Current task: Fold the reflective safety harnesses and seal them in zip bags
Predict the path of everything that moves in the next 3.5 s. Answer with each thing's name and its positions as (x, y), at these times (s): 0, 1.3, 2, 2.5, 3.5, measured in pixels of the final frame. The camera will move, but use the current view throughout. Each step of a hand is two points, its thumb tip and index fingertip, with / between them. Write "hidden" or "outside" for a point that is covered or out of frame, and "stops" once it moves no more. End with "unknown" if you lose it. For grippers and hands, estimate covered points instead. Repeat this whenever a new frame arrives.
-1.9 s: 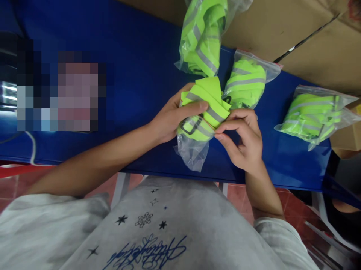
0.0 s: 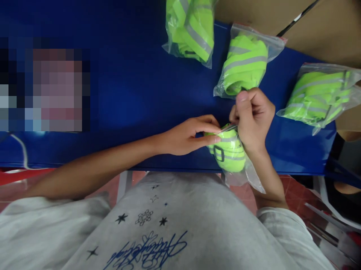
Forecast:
neon yellow reflective safety harness: (227, 149) (205, 116) (196, 126) (189, 122) (187, 123)
clear plastic zip bag: (234, 156) (203, 118) (200, 117) (196, 110) (192, 112)
left hand: (222, 143)/(223, 142) (218, 98)/(215, 102) (213, 91)/(215, 96) (201, 74)/(206, 93) (185, 56)/(202, 74)
right hand: (238, 95)/(239, 116) (220, 123)/(231, 82) (242, 115)/(236, 123) (244, 105)/(236, 98) (225, 106)/(230, 113)

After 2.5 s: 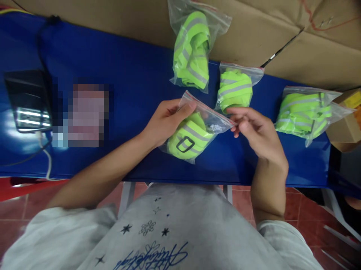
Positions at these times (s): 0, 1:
left hand: (198, 102)/(203, 114) (186, 92)/(199, 101)
right hand: (233, 123)/(228, 117) (219, 124)/(224, 129)

